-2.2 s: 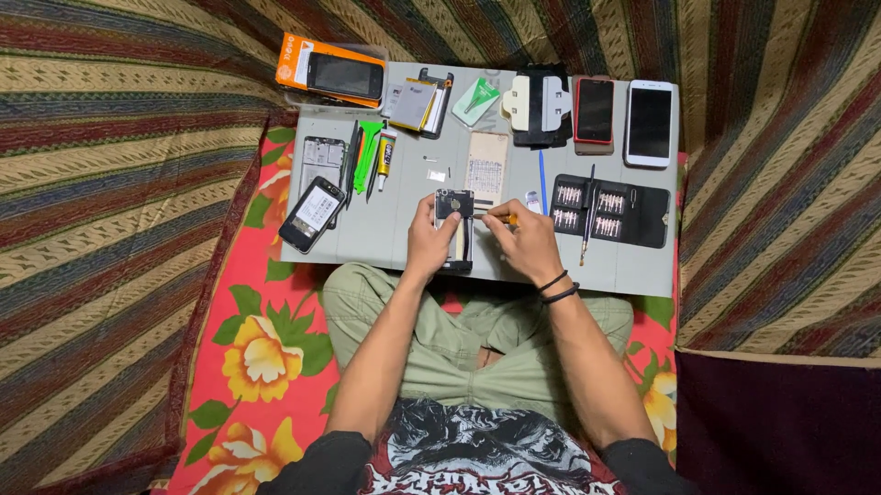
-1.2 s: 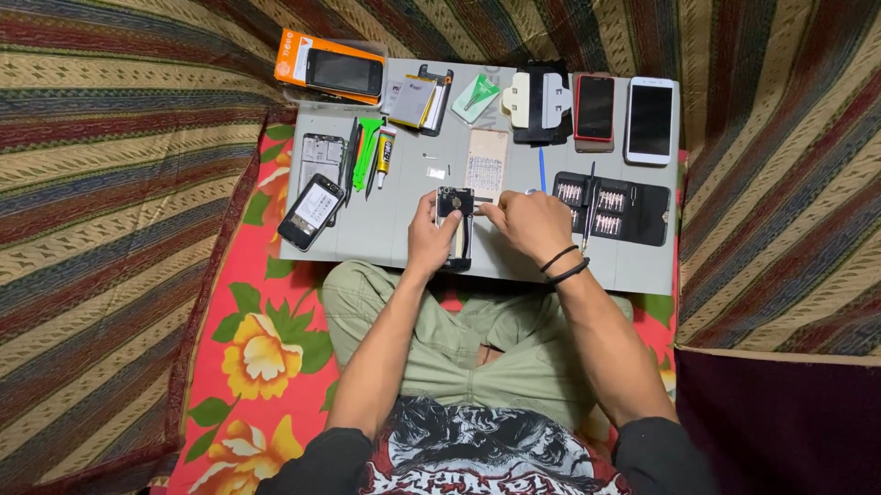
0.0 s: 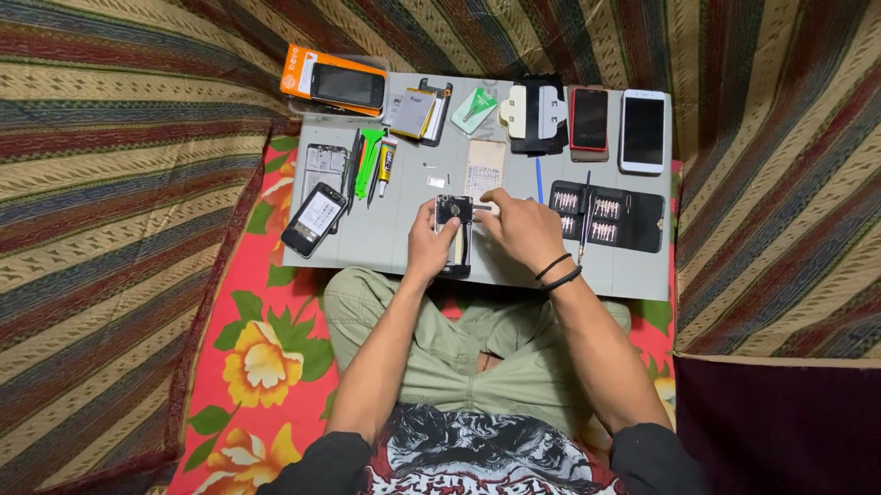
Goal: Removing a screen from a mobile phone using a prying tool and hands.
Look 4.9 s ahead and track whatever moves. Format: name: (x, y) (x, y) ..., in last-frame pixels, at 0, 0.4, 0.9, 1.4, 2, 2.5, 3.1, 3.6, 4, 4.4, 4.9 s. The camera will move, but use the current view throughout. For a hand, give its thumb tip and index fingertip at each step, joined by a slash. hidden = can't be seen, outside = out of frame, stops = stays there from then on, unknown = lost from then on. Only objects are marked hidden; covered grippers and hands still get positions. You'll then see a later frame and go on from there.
small yellow-handled screwdriver: (487, 210) (490, 211) (490, 213) (490, 210) (489, 212) (490, 213) (495, 219) (510, 205) (497, 205) (504, 203) (513, 201)
right hand: (488, 213)/(490, 203) (486, 217)/(481, 199) (486, 219)/(480, 202) (490, 216)/(486, 204) (488, 218)/(483, 207) (488, 223)/(482, 208) (495, 227)/(490, 218) (510, 213)/(506, 203) (507, 216)/(498, 205) (504, 219)/(493, 201) (516, 210)/(517, 197)

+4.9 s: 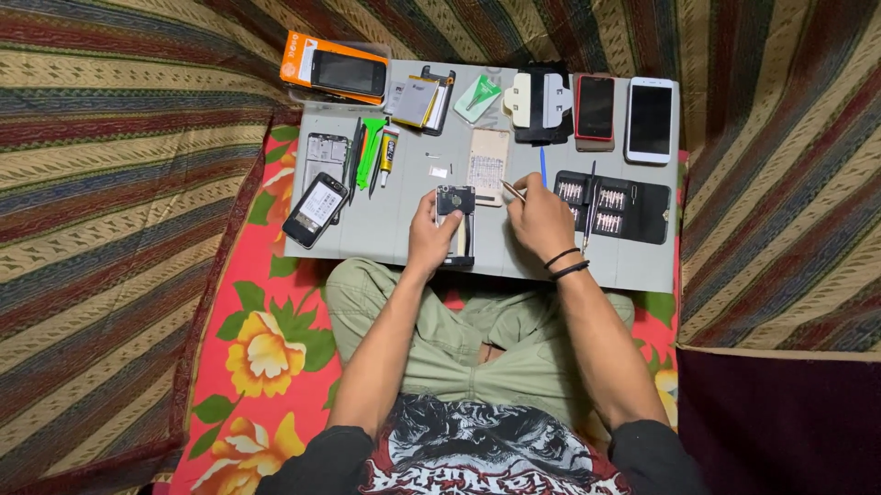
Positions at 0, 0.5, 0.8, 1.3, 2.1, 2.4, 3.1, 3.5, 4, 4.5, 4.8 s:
small yellow-handled screwdriver: (516, 194) (488, 211) (489, 211) (489, 211) (481, 210) (481, 209) (472, 211) (482, 202) stops
right hand: (520, 203)/(521, 190) (485, 213)/(486, 211) (485, 214)/(486, 214) (485, 213)/(487, 212) (483, 213)/(486, 209) (485, 211)/(490, 210) (482, 215)/(484, 212) (486, 207)/(494, 208) (485, 213)/(482, 208) stops

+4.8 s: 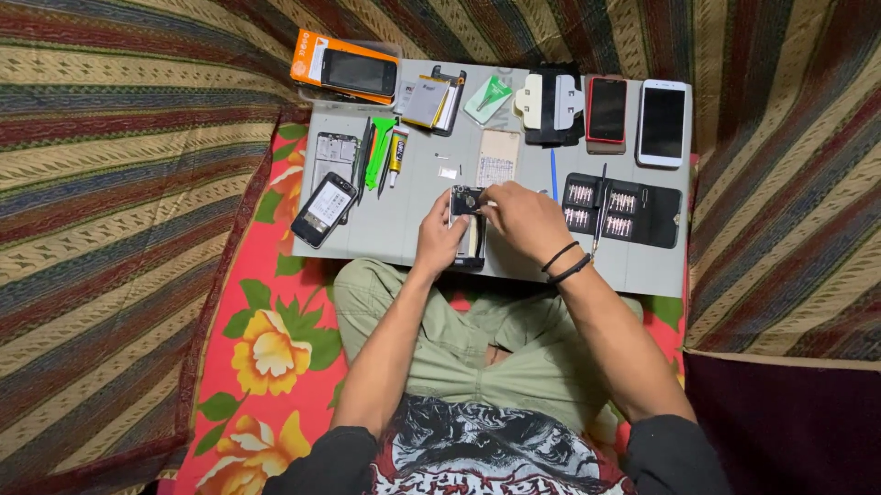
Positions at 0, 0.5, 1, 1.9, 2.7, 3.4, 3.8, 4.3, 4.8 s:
right hand: (488, 209)/(491, 203) (487, 213)/(486, 208) (494, 204)/(495, 196) (495, 207)/(494, 199) (479, 199)/(490, 178) (495, 196)/(510, 192) (491, 195)/(498, 178) (490, 202)/(506, 199) (498, 199)/(508, 197)

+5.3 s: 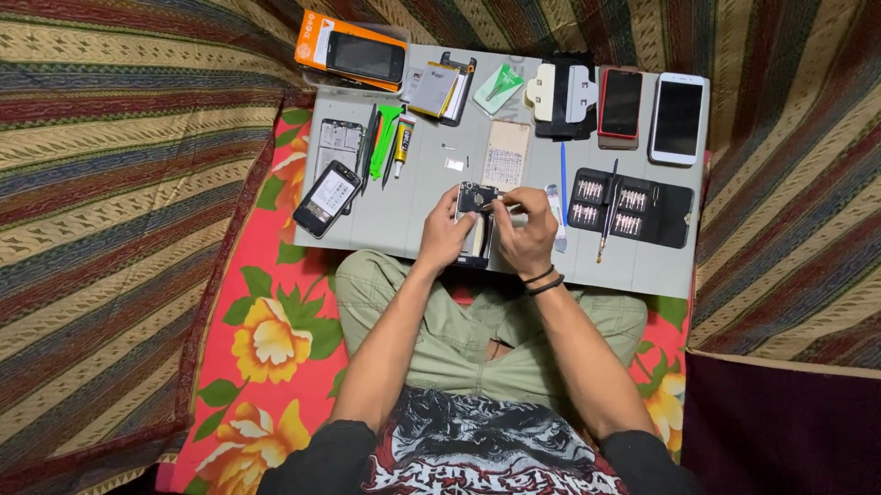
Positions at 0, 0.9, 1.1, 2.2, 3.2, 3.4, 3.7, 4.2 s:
small yellow-handled screwdriver: (508, 206) (507, 203) (507, 202) (508, 206) (507, 201) (517, 199) (545, 185) (526, 197)
right hand: (496, 198)/(511, 194) (497, 205)/(518, 199) (499, 202)/(519, 197) (498, 199)/(512, 196) (504, 200)/(518, 198) (515, 195)/(531, 192) (543, 180)/(556, 176) (531, 206)/(533, 197)

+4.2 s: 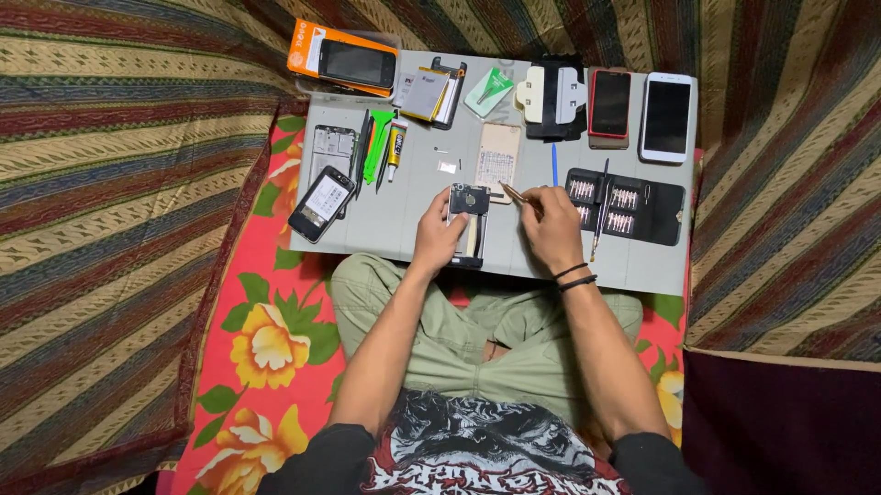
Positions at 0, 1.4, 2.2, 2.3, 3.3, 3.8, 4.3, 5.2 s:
small yellow-handled screwdriver: (520, 197) (521, 185) (488, 207) (488, 208) (478, 197) (477, 194) (474, 196) (491, 199)
right hand: (526, 206)/(527, 197) (524, 196)/(524, 182) (486, 211)/(485, 206) (486, 211)/(485, 207) (483, 201)/(496, 206) (483, 203)/(493, 201) (481, 200)/(486, 197) (482, 206)/(486, 190)

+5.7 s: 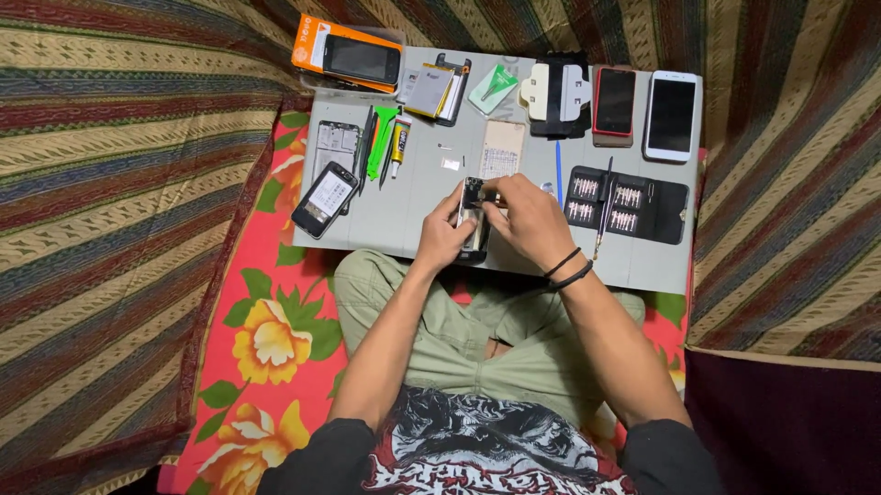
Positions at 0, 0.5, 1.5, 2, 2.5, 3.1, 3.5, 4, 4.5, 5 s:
small yellow-handled screwdriver: (497, 199) (498, 200) (496, 199) (487, 202) (486, 200) (527, 189) (518, 193) (520, 193) (522, 192) (511, 201)
right hand: (484, 206)/(486, 188) (494, 209)/(488, 185) (491, 206)/(488, 189) (493, 204)/(487, 196) (493, 204)/(489, 195) (528, 195)/(523, 187) (524, 203)/(519, 193) (515, 210)/(509, 189) (522, 209)/(524, 175) (513, 218)/(510, 186)

